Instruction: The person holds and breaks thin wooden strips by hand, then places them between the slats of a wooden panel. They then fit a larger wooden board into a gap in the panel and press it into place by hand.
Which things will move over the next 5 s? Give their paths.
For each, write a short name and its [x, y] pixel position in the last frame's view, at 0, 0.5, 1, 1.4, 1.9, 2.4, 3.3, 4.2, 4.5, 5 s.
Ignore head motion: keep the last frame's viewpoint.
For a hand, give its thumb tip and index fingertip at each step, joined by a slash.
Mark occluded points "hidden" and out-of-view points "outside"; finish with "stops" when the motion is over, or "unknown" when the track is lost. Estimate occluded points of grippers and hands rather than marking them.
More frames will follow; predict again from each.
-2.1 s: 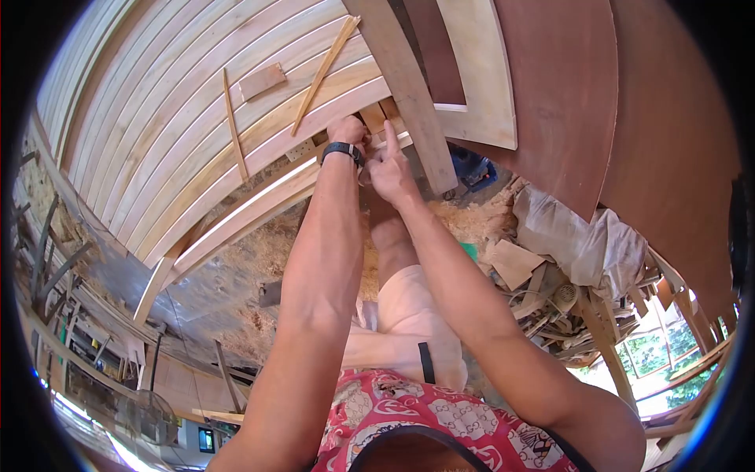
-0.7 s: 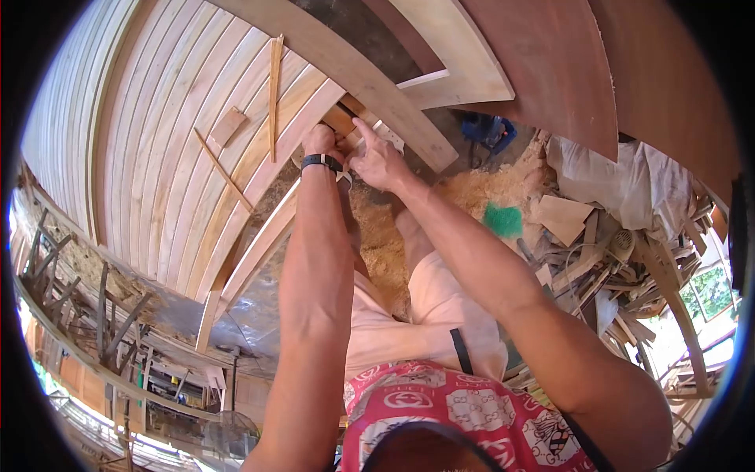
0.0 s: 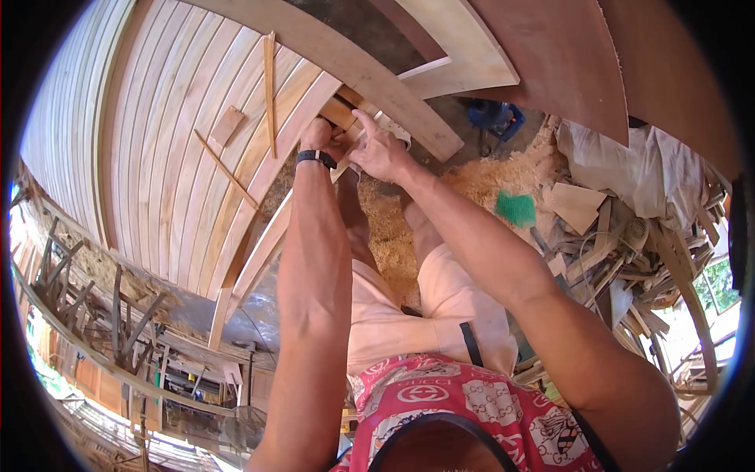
left hand: [331, 116]/[334, 109] [331, 112]/[336, 108] [329, 114]/[333, 110] [324, 120]/[328, 113] [343, 107]/[342, 129] [366, 126]/[350, 127] [355, 124]/[342, 119] [363, 118]/[354, 126] [359, 118]/[350, 135] [346, 135]/[353, 116]
right hand: [355, 155]/[360, 110] [356, 156]/[361, 112] [369, 148]/[363, 149] [361, 123]/[339, 119] [339, 109]/[318, 107] [328, 97]/[308, 97] [316, 96]/[297, 97] stops

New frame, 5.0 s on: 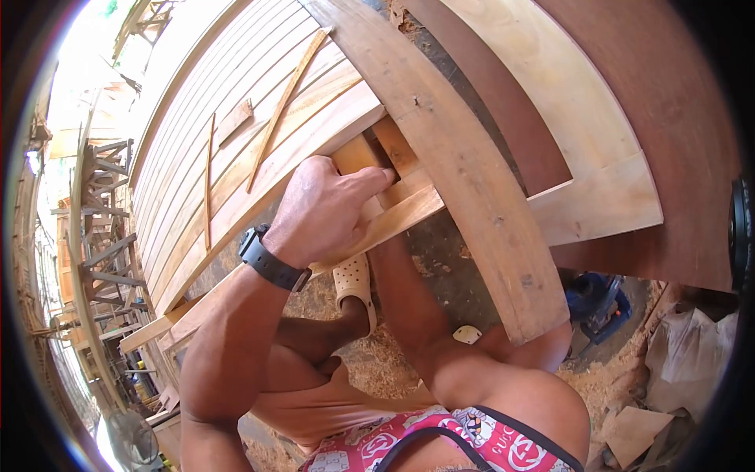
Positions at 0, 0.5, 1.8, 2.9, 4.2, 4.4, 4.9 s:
yellowish-brown wooden board: [357, 156] [356, 159] [359, 158] [367, 156] [372, 150] [374, 158] [374, 158]
left hand: [361, 214]/[386, 186] [356, 217]/[382, 186] [356, 205]/[368, 192] [366, 203]/[383, 180] [372, 173]/[370, 191] [329, 206]/[324, 200] [220, 311]/[208, 283]
right hand: [376, 169]/[356, 165] [370, 170]/[350, 166] [361, 173]/[343, 171] [361, 175]/[345, 172] unknown

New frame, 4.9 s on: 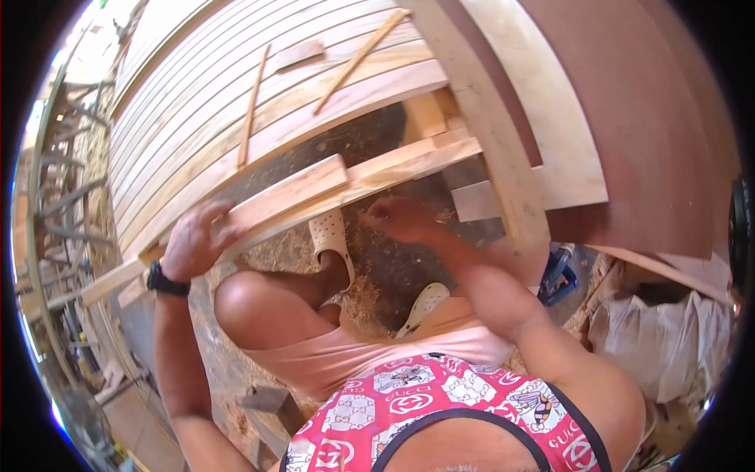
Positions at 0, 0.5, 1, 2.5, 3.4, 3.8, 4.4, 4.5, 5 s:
long pale wooden slat: [236, 221] [270, 195] [268, 199] [287, 172] stops
left hand: [242, 233]/[228, 204] [297, 210]/[279, 177] [283, 216]/[263, 195] [336, 125]/[335, 90] [364, 123]/[367, 101] [408, 117]/[418, 116] [430, 111]/[422, 129] [431, 112]/[421, 133] [429, 107]/[423, 124]
right hand: [372, 220]/[374, 213] [381, 230]/[381, 218] [389, 218]/[391, 213] [371, 218]/[374, 203] [379, 213]/[382, 207] [371, 216]/[373, 208] [373, 222]/[360, 197] [375, 223]/[363, 199] [376, 227]/[377, 217]

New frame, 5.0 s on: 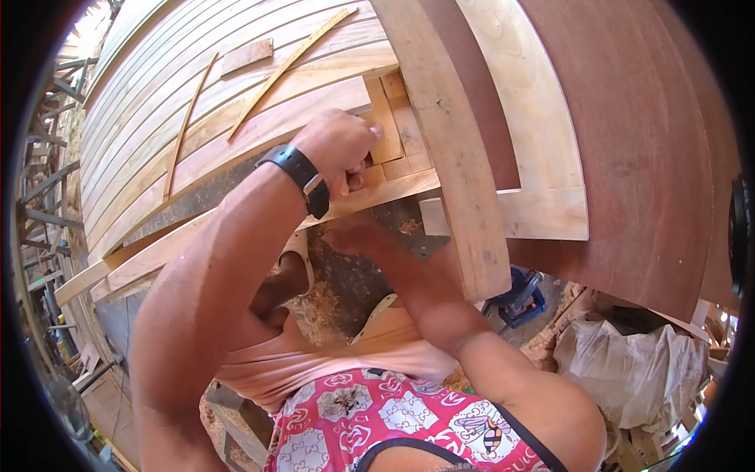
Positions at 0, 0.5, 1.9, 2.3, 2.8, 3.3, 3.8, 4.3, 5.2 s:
long pale wooden slat: [195, 230] [195, 230] [214, 221] [266, 198] [268, 196] [279, 190] [266, 185] [249, 188] [235, 206]
left hand: [383, 127]/[371, 149] [377, 129]/[360, 164] [222, 221]/[223, 203] [285, 193]/[282, 176] [304, 193]/[298, 174] [350, 224]/[342, 142] [353, 221]/[345, 142] [354, 220]/[347, 143] outside
right hand: [329, 243]/[332, 231] [330, 240]/[334, 229] [336, 240]/[338, 227] [339, 240]/[338, 227] [324, 229]/[322, 213] [318, 238]/[315, 227] [306, 265]/[306, 265] [316, 260]/[318, 252] [322, 251]/[317, 235]

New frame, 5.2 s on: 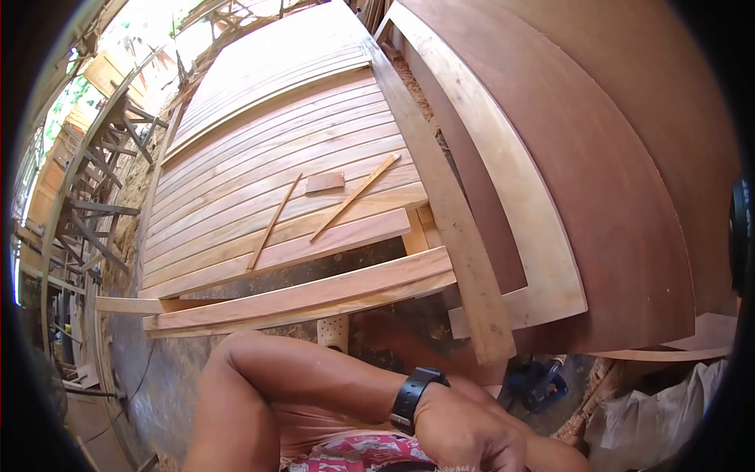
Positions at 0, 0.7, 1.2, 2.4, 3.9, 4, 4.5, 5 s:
pinkish wooden slat: [271, 257] [271, 257] [271, 257] [271, 257] [271, 257] [271, 257] [283, 246] [295, 235]
long pale wooden slat: [295, 296] [295, 296] [299, 288] [326, 285] [334, 283] stops
left hand: outside [373, 243]/[374, 228] [358, 298]/[357, 268] [371, 295]/[349, 280] [379, 269]/[374, 244] [351, 257]/[348, 231] [325, 243]/[351, 218] [336, 236]/[370, 216]
right hand: [365, 340]/[362, 328] [363, 333]/[360, 325] [356, 326]/[355, 325] [367, 335]/[367, 330] stops

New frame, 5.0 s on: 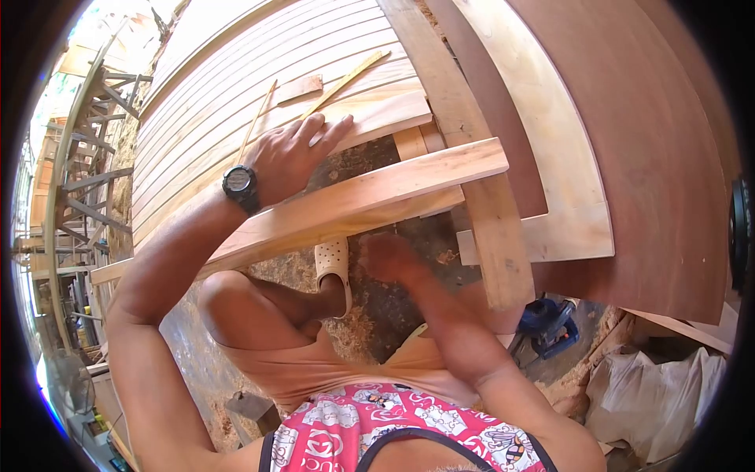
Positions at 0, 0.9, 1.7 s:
pinkish wooden slat: [271, 155] [276, 174] [276, 174]
left hand: [310, 147]/[350, 118] [265, 197]/[266, 169] [130, 252]/[121, 238]
right hand: [363, 262]/[369, 250] [365, 258]/[369, 244] [287, 223]/[287, 235]

